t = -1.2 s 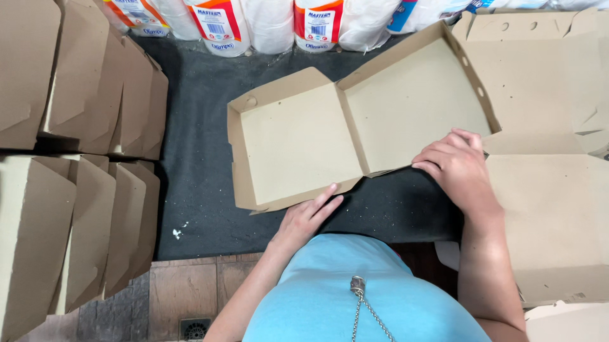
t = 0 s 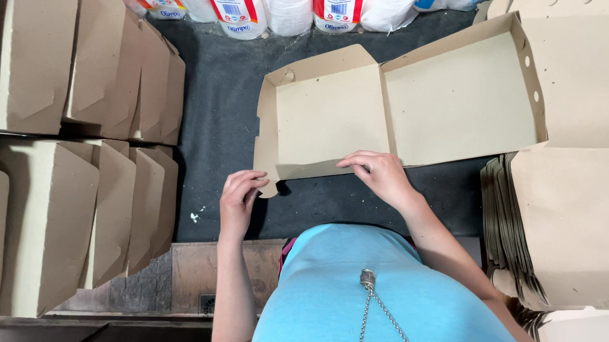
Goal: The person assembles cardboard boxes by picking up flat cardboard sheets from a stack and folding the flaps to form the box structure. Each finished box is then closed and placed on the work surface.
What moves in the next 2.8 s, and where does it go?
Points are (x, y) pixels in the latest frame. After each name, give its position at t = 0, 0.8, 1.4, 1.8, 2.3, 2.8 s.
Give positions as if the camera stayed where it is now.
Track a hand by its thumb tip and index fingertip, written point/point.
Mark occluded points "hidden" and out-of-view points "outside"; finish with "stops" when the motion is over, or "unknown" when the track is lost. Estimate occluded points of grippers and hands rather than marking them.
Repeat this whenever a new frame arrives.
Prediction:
brown cardboard box with hinged lid: (392, 109) (392, 108) (394, 107) (386, 107) (365, 93) (383, 136)
left hand: (260, 185)/(267, 182) (267, 173)/(265, 173) (284, 172)/(284, 170) (282, 161)/(248, 150) (284, 72)/(247, 18) (325, 183)/(339, 147)
right hand: (355, 164)/(341, 168) (351, 170)/(336, 174) (350, 171)/(335, 176) (347, 169)/(331, 172) (480, 143)/(494, 124) (470, 166)/(447, 150)

